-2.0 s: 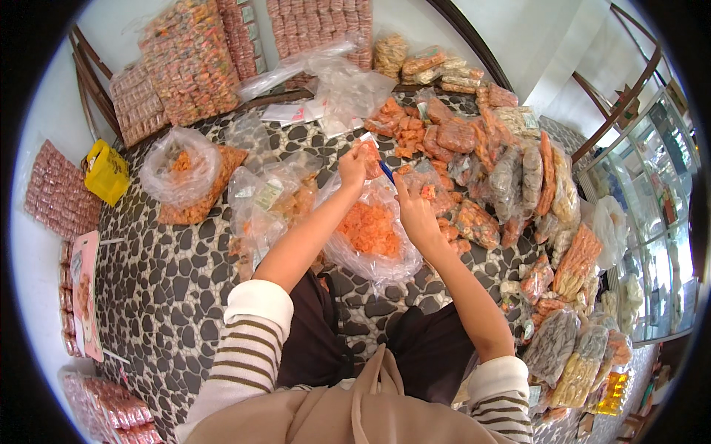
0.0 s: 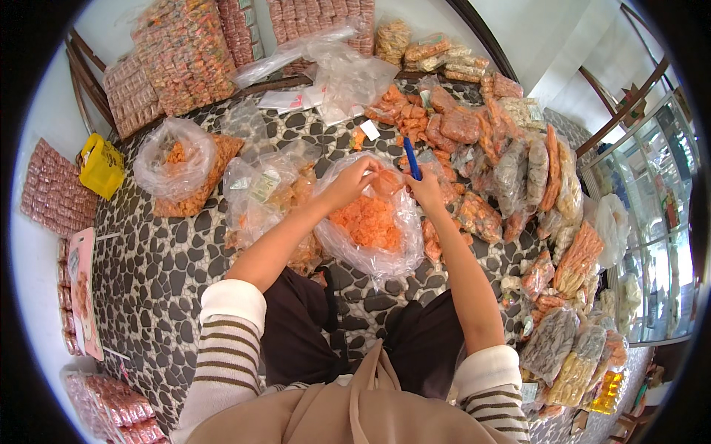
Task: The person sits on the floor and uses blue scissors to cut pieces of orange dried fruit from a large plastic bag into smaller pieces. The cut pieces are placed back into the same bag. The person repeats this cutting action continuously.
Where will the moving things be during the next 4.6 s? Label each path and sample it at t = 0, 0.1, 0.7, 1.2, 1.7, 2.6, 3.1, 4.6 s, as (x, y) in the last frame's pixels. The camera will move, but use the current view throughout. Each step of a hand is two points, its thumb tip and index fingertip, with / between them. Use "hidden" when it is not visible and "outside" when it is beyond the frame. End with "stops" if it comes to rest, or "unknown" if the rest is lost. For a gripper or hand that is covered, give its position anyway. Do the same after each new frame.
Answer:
blue utility knife: (412, 160) (407, 165) (401, 166) (395, 172) (399, 179) (458, 246) (467, 213) (418, 169)
small clear packet of orange snacks: (387, 182) (382, 181) (377, 177) (370, 176) (313, 165) hidden hidden hidden
small clear packet of orange snacks: hidden hidden hidden hidden hidden (428, 228) (444, 214) (393, 181)
left hand: (377, 180)/(376, 173) (372, 174)/(373, 173) (368, 176)/(367, 172) (365, 178)/(359, 173) (318, 169)/(310, 170) (435, 240)/(433, 227) (442, 213)/(440, 206) (395, 166)/(396, 167)
right hand: (405, 173)/(406, 174) (400, 173)/(399, 176) (390, 181)/(394, 183) (386, 181)/(388, 185) (394, 181)/(391, 188) (461, 255)/(463, 253) (457, 217)/(458, 218) (407, 176)/(411, 178)

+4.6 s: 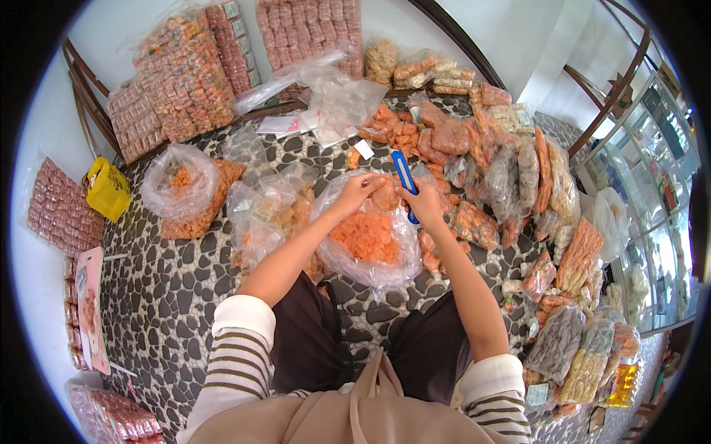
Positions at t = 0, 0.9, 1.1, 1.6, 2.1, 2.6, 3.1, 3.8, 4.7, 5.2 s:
blue utility knife: (407, 181) (418, 183) (410, 192) (396, 191) (388, 196) (391, 188) (407, 203) (458, 253) (405, 188) (391, 206)
small clear packet of orange snacks: (384, 194) (397, 207) (381, 199) (372, 195) (365, 196) (367, 190) hidden hidden hidden hidden
small clear packet of orange snacks: hidden hidden hidden hidden hidden hidden hidden (424, 243) (369, 175) (362, 164)
left hand: (384, 180)/(386, 181) (386, 210)/(386, 205) (374, 188)/(374, 189) (367, 190)/(368, 193) (359, 195)/(356, 189) (364, 191)/(358, 180) (310, 191)/(305, 185) (424, 248)/(418, 235) (370, 164)/(368, 166) (358, 154)/(354, 157)
right hand: (397, 189)/(401, 190) (411, 193)/(416, 193) (402, 196)/(401, 196) (386, 197)/(387, 199) (378, 199)/(379, 202) (379, 193)/(380, 194) (403, 202)/(402, 204) (461, 260)/(463, 259) (413, 209)/(413, 185) (405, 221)/(405, 204)

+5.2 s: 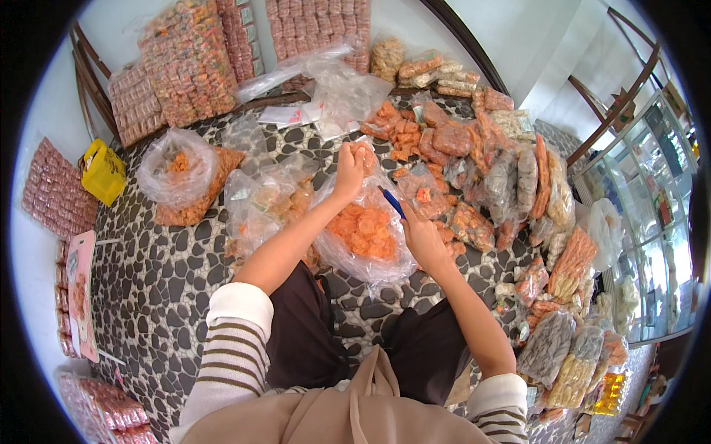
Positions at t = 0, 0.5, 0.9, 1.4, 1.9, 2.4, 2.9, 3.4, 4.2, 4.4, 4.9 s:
blue utility knife: (393, 202) (423, 174) (421, 178) (419, 187) (419, 179) (405, 186) (425, 189) (415, 178) (402, 176) (409, 175) (401, 189)
small clear packet of orange snacks: (366, 159) (389, 187) (398, 194) (399, 199) (396, 195) (391, 202) (388, 193) (383, 176) (372, 186) (372, 184) (335, 185)
left hand: (363, 148)/(358, 151) (390, 173)/(390, 174) (398, 186)/(389, 172) (401, 199)/(394, 193) (396, 192)/(387, 188) (393, 194)/(386, 189) (386, 186)/(391, 180) (371, 173)/(374, 158) (363, 183)/(363, 182) (364, 181)/(362, 174) (337, 187)/(333, 179)
right hand: (407, 218)/(407, 201) (404, 190)/(414, 188) (407, 192)/(409, 194) (408, 194)/(407, 196) (408, 194)/(409, 195) (400, 203)/(404, 201) (414, 192)/(411, 195) (398, 185)/(400, 186) (388, 187)/(389, 186) (394, 183)/(395, 180) (391, 197)/(392, 195)

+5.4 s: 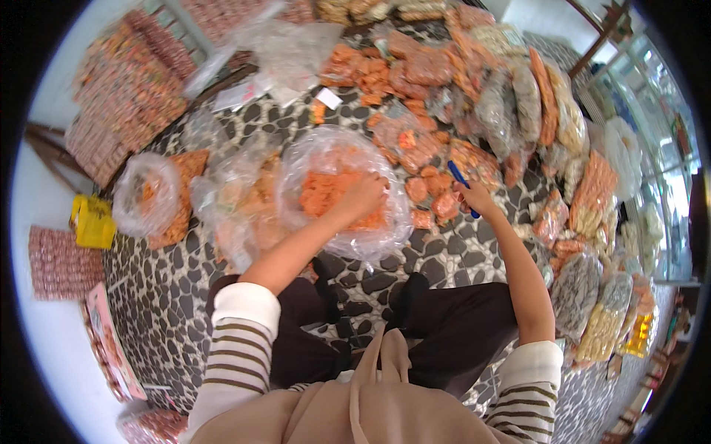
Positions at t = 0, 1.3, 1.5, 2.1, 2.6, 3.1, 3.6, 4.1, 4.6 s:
blue utility knife: (461, 183) (366, 141) (347, 150) (363, 159) (385, 146) (381, 141) (393, 137) (365, 152) (359, 150)
small clear packet of orange snacks: (421, 220) (315, 138) (299, 144) (298, 139) (348, 160) (364, 172) (371, 181) (334, 173) (322, 164)
left hand: (384, 197)/(385, 187) (304, 112)/(311, 108) (299, 118)/(304, 117) (297, 111)/(304, 117) (344, 133)/(338, 125) (356, 182)/(355, 174) (359, 192)/(356, 182) (329, 159)/(333, 161) (308, 165)/(308, 164)
right hand: (454, 186)/(456, 192) (365, 157)/(369, 151) (359, 165)/(361, 148) (373, 170)/(379, 163) (368, 153)/(372, 156) (377, 156)/(384, 153) (386, 153)/(397, 154) (352, 162)/(354, 156) (343, 155)/(346, 155)

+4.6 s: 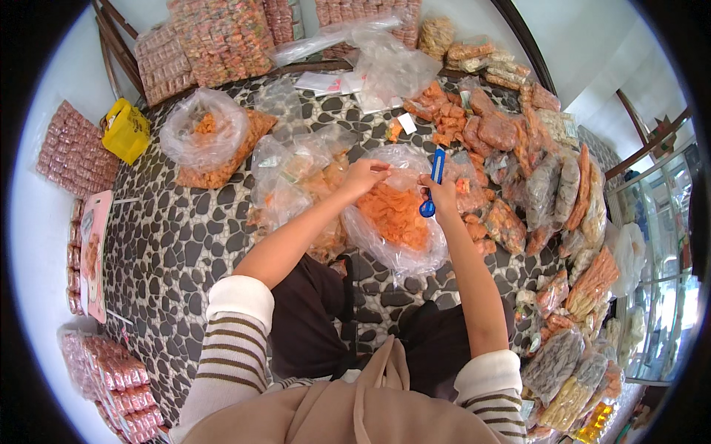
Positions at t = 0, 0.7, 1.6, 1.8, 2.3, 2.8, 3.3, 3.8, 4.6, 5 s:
blue utility knife: (434, 178) (493, 218) (498, 220) (489, 188) (448, 171) (466, 179) (474, 171) (463, 186) (467, 177) (470, 189)
small clear packet of orange snacks: hidden (463, 228) (474, 212) (452, 173) (424, 164) (426, 157) (455, 182) (450, 201) (449, 208) (444, 195)
left hand: (389, 172)/(387, 171) (436, 211)/(441, 202) (473, 206)/(472, 204) (451, 161)/(447, 157) (421, 152)/(415, 148) (422, 146)/(419, 141) (445, 176)/(448, 163) (435, 206)/(443, 202) (437, 211)/(444, 209) (440, 184)/(438, 179)
right hand: (421, 176)/(422, 178) (494, 227)/(496, 226) (496, 224)/(492, 225) (485, 206)/(495, 177) (456, 200)/(460, 170) (460, 193)/(469, 180) (462, 183)/(463, 188) (456, 196)/(457, 201) (462, 187)/(466, 188) (459, 187)/(459, 190)

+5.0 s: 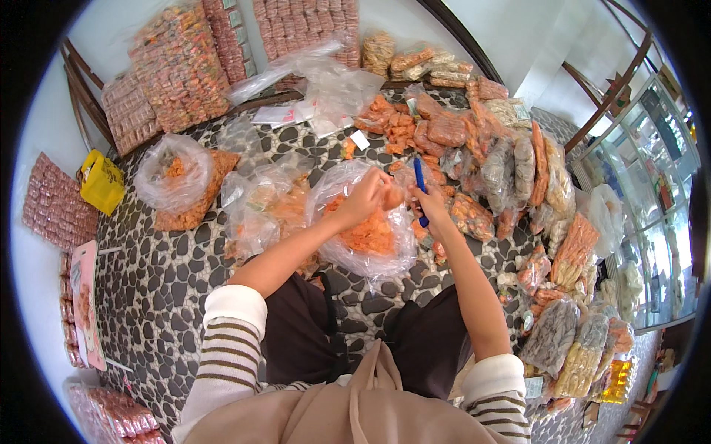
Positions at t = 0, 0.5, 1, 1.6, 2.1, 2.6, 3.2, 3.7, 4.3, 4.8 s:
blue utility knife: (421, 186) (381, 178) (379, 168) (406, 183) (471, 244) (452, 235) (417, 175) (425, 185) (411, 174) (407, 190)
small clear packet of orange snacks: (392, 195) (366, 189) (356, 187) hidden hidden hidden hidden hidden hidden hidden
small clear packet of orange snacks: hidden hidden hidden hidden (439, 227) (426, 229) (395, 181) (378, 178) (386, 195) (390, 207)
left hand: (388, 187)/(386, 183) (361, 177)/(358, 181) (349, 193)/(341, 188) (302, 181)/(298, 175) (424, 240)/(427, 231) (429, 232)/(423, 224) (395, 173)/(389, 167) (377, 173)/(373, 168) (385, 186)/(385, 178) (381, 209)/(387, 199)
right hand: (409, 187)/(411, 190) (371, 187)/(384, 185) (373, 181)/(382, 181) (399, 185)/(398, 190) (467, 243)/(465, 249) (452, 241)/(454, 240) (427, 191)/(433, 183) (421, 190)/(428, 183) (401, 190)/(405, 192) (397, 200)/(398, 203)

